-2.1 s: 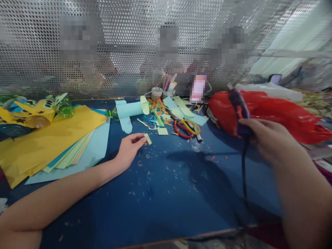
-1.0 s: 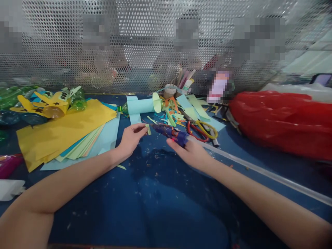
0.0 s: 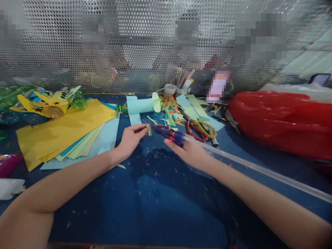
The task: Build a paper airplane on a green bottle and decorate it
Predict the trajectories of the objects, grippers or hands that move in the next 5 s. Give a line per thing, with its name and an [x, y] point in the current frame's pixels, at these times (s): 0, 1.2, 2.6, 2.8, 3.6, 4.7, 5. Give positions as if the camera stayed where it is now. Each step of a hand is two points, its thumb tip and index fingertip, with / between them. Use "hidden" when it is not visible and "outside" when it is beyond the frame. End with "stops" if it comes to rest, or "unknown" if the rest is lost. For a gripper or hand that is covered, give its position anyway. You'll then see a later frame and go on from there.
dark blue hot glue gun: [173, 136] [170, 138] hidden [231, 138] [238, 138] stops
small light green paper piece: [149, 130] [147, 128] [149, 128] [151, 128] [155, 131] stops

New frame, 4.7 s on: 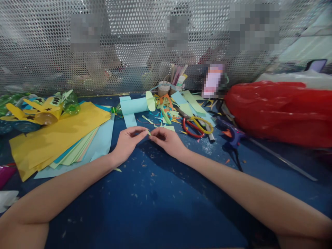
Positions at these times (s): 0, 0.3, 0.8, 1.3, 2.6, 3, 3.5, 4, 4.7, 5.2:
small light green paper piece: [149, 133] [149, 133] [149, 133] [150, 133] [149, 131] [151, 129] [150, 134] [149, 131] [163, 116] [175, 120]
left hand: [148, 131]/[148, 131] [148, 132]/[148, 131] [150, 133]/[149, 132] [150, 134]/[149, 133] [144, 131]/[146, 126] [139, 124]/[140, 133] [150, 134]/[149, 133] [146, 130]/[145, 131] [146, 130]/[146, 126] [147, 134]/[148, 134]
right hand: [149, 136]/[151, 138] [150, 136]/[150, 136] [152, 135]/[152, 135] [152, 135]/[151, 135] [153, 132]/[153, 132] [153, 131]/[154, 130] [151, 135]/[151, 135] [152, 133]/[152, 132] [166, 119]/[166, 120] [178, 122]/[177, 123]

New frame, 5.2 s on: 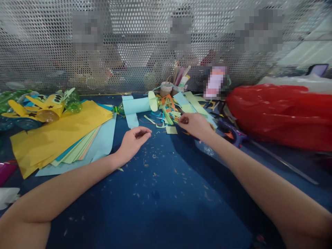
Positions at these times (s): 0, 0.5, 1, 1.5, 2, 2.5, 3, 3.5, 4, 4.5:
small light green paper piece: [172, 130] [172, 130] [157, 134] [153, 139] stops
left hand: [150, 134]/[151, 133] [150, 134]/[151, 134] [151, 137]/[153, 134] [151, 141]/[155, 138] [149, 143]/[153, 142] [149, 143]/[153, 145] [150, 143]/[153, 145] [152, 142]/[150, 144] [150, 142]/[145, 144] [152, 142]/[151, 143]
right hand: [180, 123]/[179, 124] [176, 128]/[175, 128] [163, 134]/[163, 136] [156, 142]/[157, 143] [156, 141]/[160, 143] [160, 141]/[157, 144] [157, 143]/[158, 145] [157, 141]/[158, 143] stops

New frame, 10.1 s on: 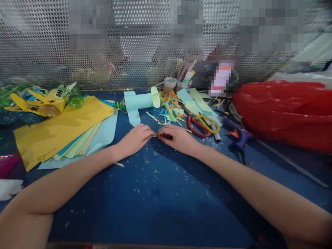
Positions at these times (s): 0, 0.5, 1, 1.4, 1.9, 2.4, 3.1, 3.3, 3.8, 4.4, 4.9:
small light green paper piece: [156, 136] [156, 135] [154, 135] [155, 135] [157, 134] [158, 134] [157, 127] stops
left hand: [153, 136]/[155, 137] [152, 134]/[155, 136] [152, 135]/[153, 136] [154, 135]/[152, 137] [154, 135]/[154, 135] [151, 137]/[158, 137] [154, 130]/[153, 128] [153, 129]/[153, 129] [155, 128]/[155, 128] [153, 126]/[152, 125] [153, 126]/[153, 125]
right hand: [160, 137]/[157, 137] [160, 136]/[156, 138] [159, 136]/[156, 137] [158, 135]/[157, 137] [160, 130]/[159, 132] [157, 134]/[158, 140] [159, 131]/[158, 135] [158, 132]/[157, 135] [157, 131]/[157, 135] [158, 131]/[157, 130] [157, 132]/[157, 134]

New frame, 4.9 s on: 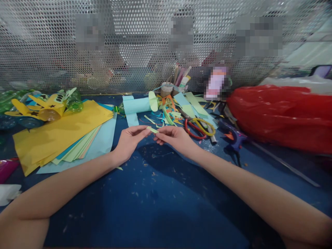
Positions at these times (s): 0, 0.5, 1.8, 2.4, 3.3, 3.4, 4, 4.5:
dark blue hot glue gun: [236, 136] [236, 136] [236, 136] [236, 132] [248, 109] [234, 104] [172, 131] [169, 133]
small light green paper piece: [153, 130] [152, 131] [152, 132] [152, 133] [150, 131] [148, 128] [145, 127] [146, 130]
left hand: [151, 130]/[151, 129] [151, 131]/[146, 128] [153, 132]/[151, 131] [153, 131]/[151, 130] [151, 128]/[148, 129] [149, 126]/[146, 126] stops
right hand: [155, 135]/[155, 137] [153, 136]/[154, 138] [152, 137]/[152, 140] [227, 136]/[241, 149] [227, 116]/[234, 114] [211, 113]/[218, 108] [166, 136]/[164, 143] [162, 139]/[164, 148]

